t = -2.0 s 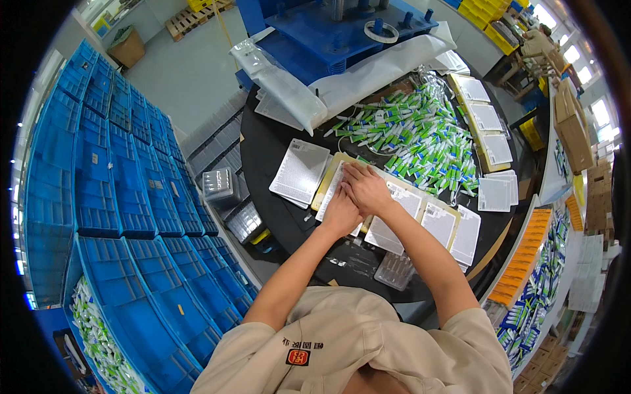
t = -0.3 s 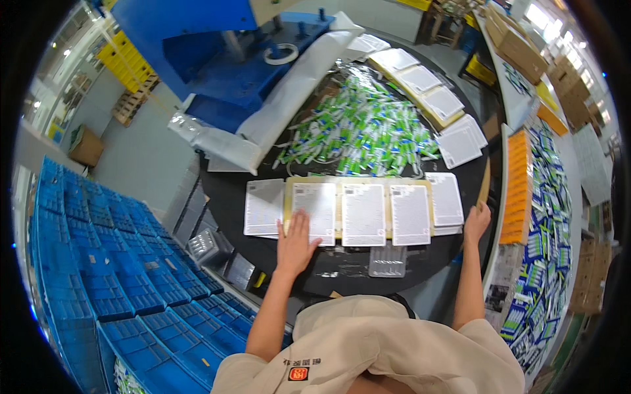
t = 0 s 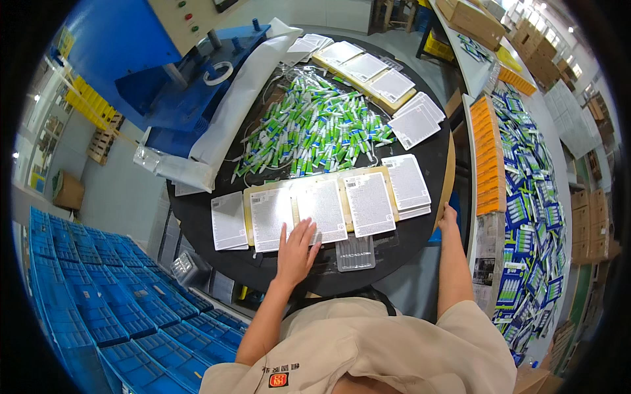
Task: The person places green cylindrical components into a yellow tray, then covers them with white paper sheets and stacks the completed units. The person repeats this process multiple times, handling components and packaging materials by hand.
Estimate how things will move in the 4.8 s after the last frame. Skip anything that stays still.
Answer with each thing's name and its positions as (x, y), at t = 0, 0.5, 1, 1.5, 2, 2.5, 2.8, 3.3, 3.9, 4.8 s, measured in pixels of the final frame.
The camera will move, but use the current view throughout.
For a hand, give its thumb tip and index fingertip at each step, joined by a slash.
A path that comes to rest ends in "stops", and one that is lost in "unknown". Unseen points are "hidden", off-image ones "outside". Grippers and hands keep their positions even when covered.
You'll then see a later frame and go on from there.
sealed white-backed tube pack: (365, 67) (365, 67) (365, 67) (347, 199) (375, 166) (368, 187) (376, 155) (353, 199) hidden hidden
sealed white-backed tube pack: (341, 52) (341, 52) (341, 52) (341, 52) (341, 52) (384, 190) (376, 159) (349, 206) hidden hidden
sealed white-backed tube pack: (392, 86) (392, 86) (392, 86) (392, 86) (392, 86) (284, 218) (281, 217) (334, 189) hidden hidden
left hand: (314, 244)/(310, 227) (219, 299)/(226, 294) (250, 289)/(261, 276) (193, 246)/(204, 240) (282, 254)/(270, 236) (296, 251)/(295, 228) (298, 245)/(293, 226) (366, 203)/(380, 183) (207, 281)/(204, 280) (214, 262)/(188, 280)
right hand: (445, 201)/(439, 202) (392, 271)/(386, 274) (420, 216)/(419, 207) (334, 241)/(326, 215) (377, 203)/(374, 185) (374, 217)/(372, 201) (401, 177)/(397, 166) (402, 215)/(402, 211) (540, 237)/(546, 235) (204, 275)/(178, 263)

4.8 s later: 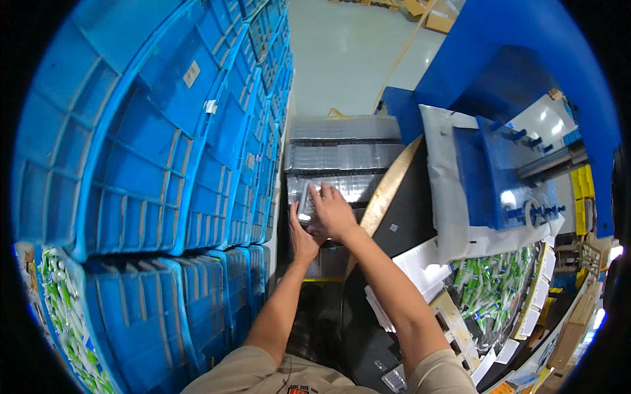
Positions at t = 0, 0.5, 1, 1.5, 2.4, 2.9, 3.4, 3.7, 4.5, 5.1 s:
stack of clear plastic blisters: (314, 205) (343, 192) (416, 356) (412, 385) stops
clear plastic blister: hidden hidden hidden (397, 362) (402, 374) (430, 323) (433, 329) stops
clear plastic blister: hidden hidden hidden hidden (408, 373) (411, 377) (421, 391) (449, 352) (439, 344) (443, 346)
left hand: (332, 232)/(294, 203) (334, 235)/(292, 205) (370, 276)/(371, 269) (374, 373)/(386, 367) (381, 374)/(383, 374) (415, 328)/(420, 326) outside (405, 375)/(414, 376) (405, 366)/(421, 360) (422, 359)/(429, 355)
right hand: (314, 230)/(314, 186) (345, 198)/(341, 180) (427, 352)/(415, 339) (415, 381)/(407, 380) (396, 384)/(399, 382) (395, 390)/(398, 387) outside (439, 363)/(441, 362) (428, 355)/(429, 352) (450, 381)/(452, 381)

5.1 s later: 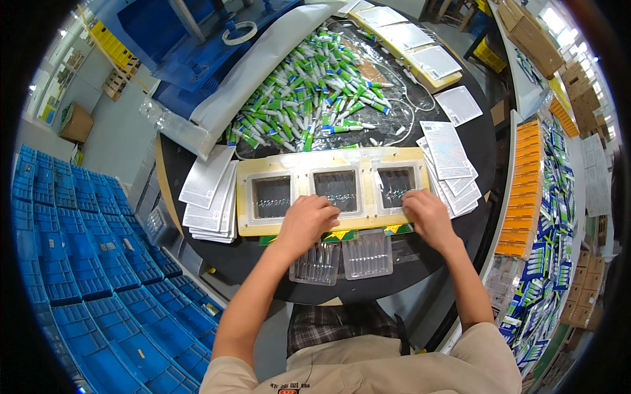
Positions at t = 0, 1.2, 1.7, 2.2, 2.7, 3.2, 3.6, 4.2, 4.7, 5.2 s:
green and white tube: hidden hidden hidden hidden hidden (240, 179) (261, 196) (264, 196) (256, 192) (256, 192)
green and white tube: hidden hidden hidden hidden hidden (292, 160) (289, 200) (275, 198) (263, 191) (263, 191)
green and white tube: hidden hidden hidden hidden hidden hidden hidden (277, 143) (277, 143) (304, 174)
left hand: (336, 224)/(336, 213) (331, 213)/(331, 209) (294, 242)/(298, 236) (312, 288)/(314, 279) (242, 144)/(247, 139) (240, 190)/(239, 177) (266, 215)/(264, 202) (272, 222)/(265, 203) (252, 187)/(254, 170) (271, 205)/(279, 192)
right hand: (410, 205)/(410, 201) (340, 234)/(342, 216) (344, 235)/(346, 214) (364, 206)/(359, 189) (266, 128)/(272, 126) (293, 160)/(290, 157) (295, 206)/(290, 196) (283, 222)/(276, 209) (290, 152)/(289, 146) (310, 176)/(308, 168)

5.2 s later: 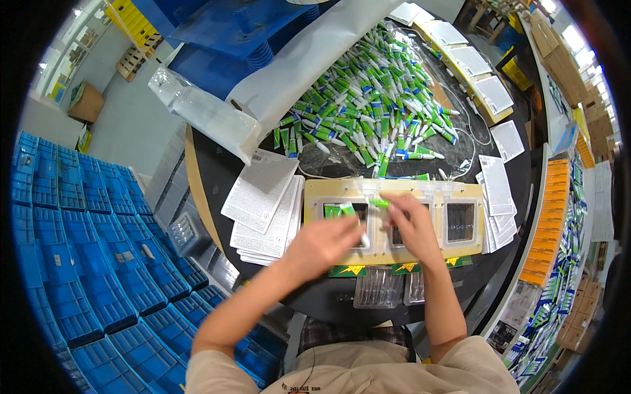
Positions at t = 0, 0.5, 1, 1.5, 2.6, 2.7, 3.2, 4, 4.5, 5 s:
green and white tube: (385, 205) (358, 217) stops
green and white tube: hidden hidden (367, 135) (382, 232) (360, 215) (361, 216) (365, 223) stops
green and white tube: hidden hidden hidden (389, 164) (382, 167) (389, 163) (395, 221) stops
green and white tube: hidden hidden hidden hidden hidden hidden (356, 143) (379, 222) (426, 234) (418, 235)
left hand: (345, 234)/(358, 222) (343, 249)/(348, 232) (315, 165)/(325, 150) (354, 264)/(360, 233) (354, 257)/(360, 224) (354, 258)/(363, 225) (346, 150)/(355, 141) (371, 236)/(368, 221) (416, 261)/(426, 247) (410, 258)/(417, 245)
right hand: (387, 205)/(383, 195) (357, 234)/(360, 223) (356, 154)/(363, 151) (386, 243)/(388, 234) (378, 159)/(389, 165) (388, 157)/(393, 156) (405, 234)/(398, 221) (410, 245)/(405, 232) (432, 194)/(431, 189) (428, 230)/(423, 217)

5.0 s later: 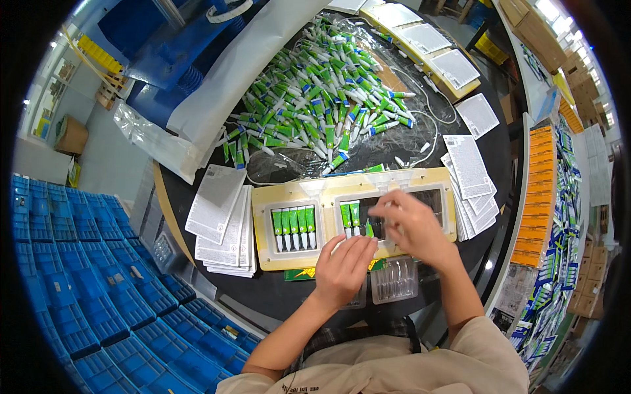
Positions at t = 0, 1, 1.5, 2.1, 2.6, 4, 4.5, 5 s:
green and white tube: (370, 231) (364, 218) stops
green and white tube: hidden hidden (392, 205) (373, 218) stops
green and white tube: hidden (335, 164) (338, 159) (381, 216) (377, 211) (380, 219) stops
green and white tube: hidden hidden hidden hidden hidden (404, 242) (425, 240) (414, 202)
green and white tube: hidden hidden hidden hidden hidden (399, 118) (399, 119) (449, 196)
left hand: (368, 256)/(373, 241) (350, 232)/(346, 205) (333, 168)/(326, 161) (378, 237)/(382, 223) (384, 248)/(374, 217) (394, 254)/(406, 241) (417, 258)/(426, 247) (409, 231)/(418, 216)
right hand: (387, 224)/(377, 212) (383, 184)/(388, 169) (394, 211)/(394, 200) (411, 224)/(412, 212) (383, 224)/(381, 213) (417, 228)/(417, 216) (401, 135)/(408, 129) (448, 202)/(451, 193)

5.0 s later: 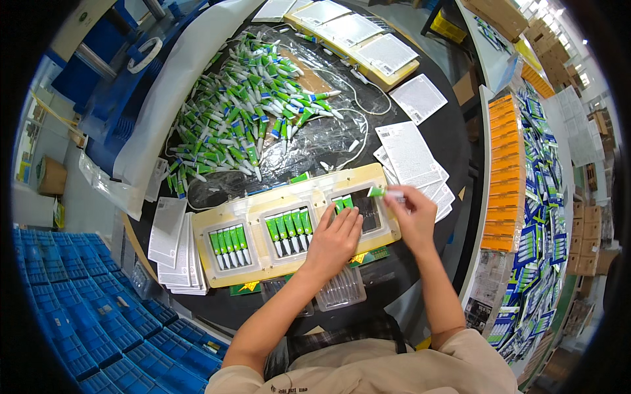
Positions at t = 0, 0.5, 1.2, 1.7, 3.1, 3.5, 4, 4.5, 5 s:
green and white tube: (385, 193) (357, 209) stops
green and white tube: hidden hidden (393, 199) (364, 210) stops
green and white tube: hidden hidden (269, 129) (327, 224) (372, 210) stops
white backing card: (408, 155) (408, 155) (408, 155) (408, 155) (404, 157) (399, 156) (302, 232) (303, 227) (297, 231)
white backing card: (167, 231) (167, 231) (167, 231) (167, 231) (167, 231) (170, 226) (178, 243) (230, 256) (240, 251)
left hand: (350, 234)/(357, 217) (307, 186)/(306, 176) (279, 149)/(275, 136) (329, 230)/(330, 218) (323, 231)/(319, 203) (191, 250)/(173, 228) (198, 261)/(186, 242) (260, 275)/(249, 257) (277, 271)/(245, 245)
right hand: (387, 199)/(390, 189) (359, 196)/(362, 190) (386, 207)/(384, 192) (375, 219)/(366, 204) (416, 192)/(408, 167) (428, 175)/(418, 157) (320, 267)/(305, 250) (319, 259)/(303, 235) (280, 258)/(277, 219)

